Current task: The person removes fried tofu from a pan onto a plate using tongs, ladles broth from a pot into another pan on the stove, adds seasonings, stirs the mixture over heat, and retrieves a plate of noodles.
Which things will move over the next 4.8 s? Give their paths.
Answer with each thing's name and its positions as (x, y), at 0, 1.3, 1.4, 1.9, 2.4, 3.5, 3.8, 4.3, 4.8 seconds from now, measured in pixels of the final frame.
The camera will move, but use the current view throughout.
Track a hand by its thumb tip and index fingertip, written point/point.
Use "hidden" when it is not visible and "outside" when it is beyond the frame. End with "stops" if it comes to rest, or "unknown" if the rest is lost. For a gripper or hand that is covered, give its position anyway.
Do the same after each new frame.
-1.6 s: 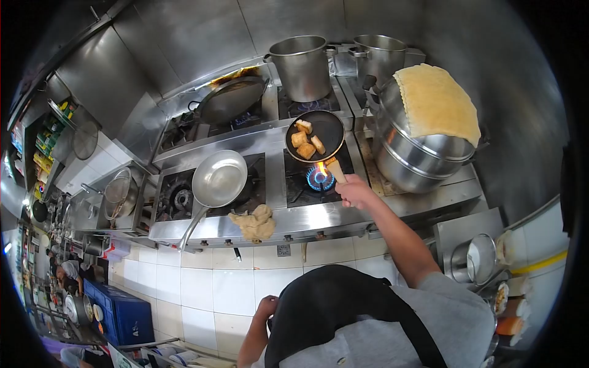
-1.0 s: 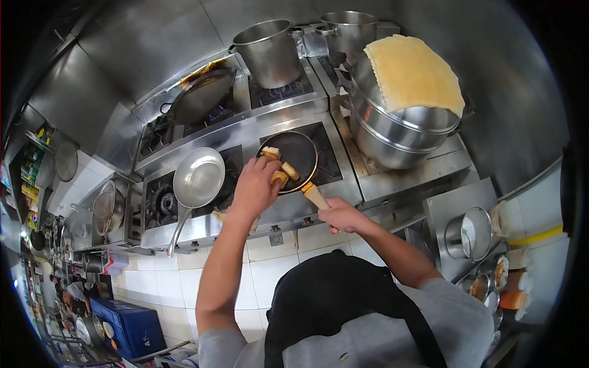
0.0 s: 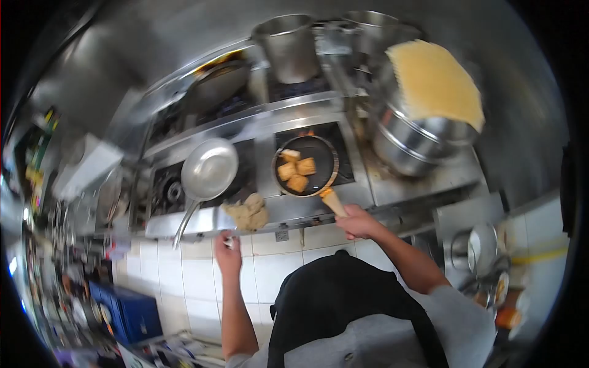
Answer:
black frying pan with wooden handle: (306, 166) (161, 367) outside outside outside outside outside outside (115, 362)
metal tongs: hidden hidden hidden outside hidden (122, 340) (125, 329) (115, 324) (106, 328)
left hand: (241, 240)/(232, 232) (189, 366)/outside outside outside outside outside outside outside (129, 363)/(132, 366)
right hand: (337, 220)/(339, 222) outside outside outside unknown

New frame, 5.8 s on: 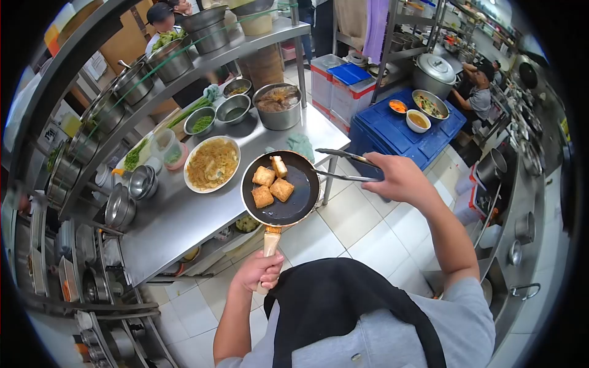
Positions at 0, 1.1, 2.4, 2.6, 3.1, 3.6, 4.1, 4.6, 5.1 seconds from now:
black frying pan with wooden handle: (281, 189) (263, 192) (254, 201) (253, 202) (255, 197) (306, 186) (316, 187) (315, 190) (320, 191)
metal tongs: (352, 167) (284, 166) (266, 177) (260, 177) (326, 165) (399, 180) (400, 183) (399, 184) (396, 187)
fried tofu piece: (279, 167) (268, 166) (257, 184) (327, 174) stops
left hand: (281, 256)/(276, 260) (265, 252)/(259, 257) (258, 262)/(254, 265) (257, 263)/(253, 266) (257, 261)/(253, 266) (292, 256)/(287, 259) (301, 254)/(297, 257) stops
right hand: (369, 185)/(371, 161) (309, 176)/(311, 167) (285, 167)/(272, 155) (284, 170)/(269, 155) (342, 194)/(345, 161) (401, 207)/(411, 189) (403, 208)/(417, 189) (402, 208)/(415, 187) (400, 211)/(411, 191)

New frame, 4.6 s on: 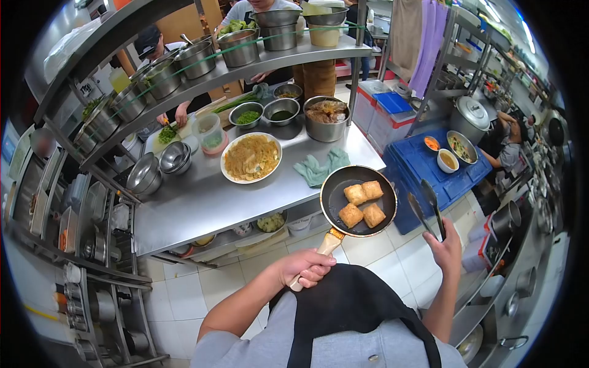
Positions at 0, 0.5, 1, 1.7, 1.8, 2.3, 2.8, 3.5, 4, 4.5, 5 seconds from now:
black frying pan with wooden handle: (358, 201) (362, 203) (364, 203) (361, 204) (359, 203) (349, 202) (298, 189) (191, 209) (181, 215) (191, 214) (229, 217)
metal tongs: (428, 213) (425, 215) (408, 196) (375, 189) (374, 187) (370, 171) (321, 158) (198, 170) (210, 152) (265, 193) (313, 206)
fried tofu piece: (355, 194) (355, 194) (355, 194) (355, 194) (356, 194) (346, 175) (305, 165) (172, 222) stops
left hand: (333, 259)/(327, 262) (333, 261)/(326, 264) (332, 262)/(327, 264) (330, 268)/(322, 267) (329, 267)/(320, 267) (320, 265)/(315, 267) (293, 261)/(287, 265) (212, 267)/(207, 273) (198, 270)/(196, 273) (208, 268)/(206, 270) (244, 275)/(243, 279)
right hand: (427, 235)/(441, 218) (424, 237)/(437, 222) (423, 214)/(432, 186) (397, 178)/(397, 174) (397, 179)/(396, 174) (397, 180)/(391, 158) (355, 156)/(340, 141) (225, 162)/(210, 149) (224, 162)/(227, 148) (270, 211)/(280, 199) (320, 224)/(328, 214)

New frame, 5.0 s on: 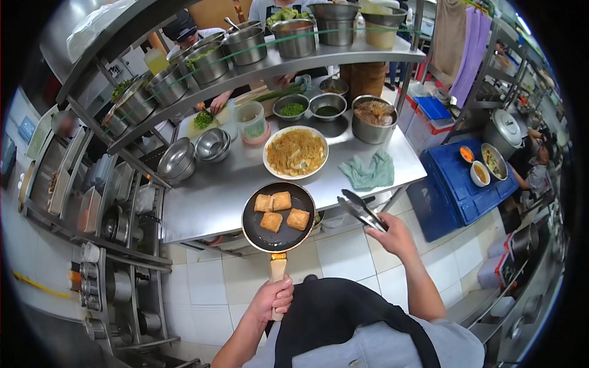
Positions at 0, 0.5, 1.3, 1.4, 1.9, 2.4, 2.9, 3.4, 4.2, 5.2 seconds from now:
black frying pan with wooden handle: (278, 217) (268, 222) (197, 231) (196, 230) (201, 230) (208, 230) (218, 227) (219, 224) (211, 228) (211, 227)
metal tongs: (363, 212) (355, 218) (280, 222) (278, 221) (286, 219) (287, 224) (292, 232) (294, 234) (285, 229) (286, 225)
left hand: (288, 278)/(287, 282) (276, 282)/(274, 287) (215, 280)/(213, 286) (215, 280)/(213, 286) (222, 280)/(221, 284) (228, 282)/(225, 287) stops
right hand: (368, 231)/(375, 221) (362, 238)/(369, 228) (287, 243)/(298, 228) (285, 243)/(296, 227) (292, 240)/(302, 225) (295, 244)/(306, 229) (299, 251)/(311, 235) (300, 254)/(311, 240) (292, 250)/(305, 233) (293, 244)/(304, 229)

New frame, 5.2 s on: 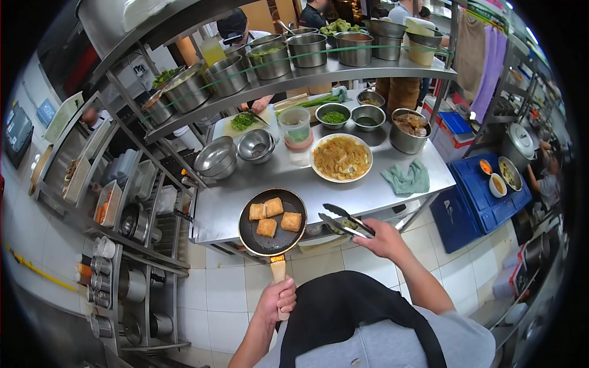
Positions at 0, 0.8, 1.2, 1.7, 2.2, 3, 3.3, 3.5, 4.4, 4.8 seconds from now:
black frying pan with wooden handle: (272, 222) (261, 234) (254, 238) (252, 238) (258, 233) (270, 229) (271, 230) (269, 232) (264, 229) (254, 234)
metal tongs: (347, 222) (283, 154) (269, 149) (272, 149) (293, 148) (296, 202) (263, 214) (257, 220) (274, 203) (289, 207)
fried tofu piece: (258, 211) (258, 211) (258, 211) (258, 211) (258, 211) (258, 211) (258, 211) (253, 215) (247, 205) (261, 205)
left hand: (290, 279)/(287, 284) (282, 290)/(280, 294) (278, 292)/(276, 297) (275, 293)/(275, 296) (279, 288)/(275, 294) (290, 287)/(285, 294) (292, 289)/(286, 295) (292, 290)/(285, 297) (286, 287)/(281, 291) (276, 288)/(274, 292)
right hand: (355, 240)/(363, 227) (297, 171)/(307, 165) (283, 161)/(293, 151) (287, 163)/(294, 150) (308, 164)/(317, 151) (319, 212)/(319, 189) (285, 213)/(288, 200) (273, 213)/(268, 206) (296, 214)/(297, 193) (312, 221)/(316, 202)

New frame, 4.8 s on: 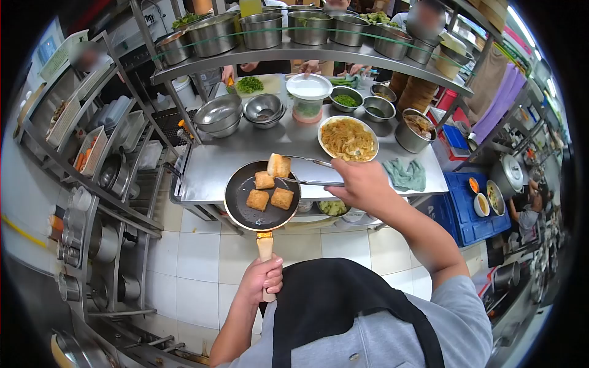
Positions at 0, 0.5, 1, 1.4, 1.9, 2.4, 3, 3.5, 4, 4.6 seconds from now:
black frying pan with wooden handle: (262, 196) (232, 199) (251, 162) (250, 143) (253, 126) (262, 126) (269, 130) (270, 128) (270, 127) (262, 131)
metal tongs: (311, 172) (319, 146) (323, 82) (313, 77) (312, 79) (275, 99) (274, 100) (288, 106) (300, 97) (326, 80)
fried tofu piece: (279, 166) (290, 138) (312, 76) (304, 74) stops
fried tofu piece: (264, 180) (264, 180) (264, 180) (264, 180) (264, 180) (264, 180) (264, 180) (271, 106) (277, 94) (319, 74)
left hand: (279, 259)/(276, 263) (252, 260)/(248, 263) (267, 221)/(263, 227) (275, 196)/(271, 203) (264, 180)/(260, 184) (269, 182)/(263, 186) (275, 187)/(270, 191) (277, 184)/(268, 189) (276, 183)/(267, 188) (270, 185)/(265, 190)
right hand: (332, 190)/(340, 172) (331, 164)/(342, 150) (336, 89)/(340, 84) (325, 70)/(322, 62) (326, 90)/(331, 81) (284, 84)/(277, 80) (282, 87)/(271, 82) (310, 102)/(303, 89) (319, 102)/(315, 86) (343, 75)/(344, 70)

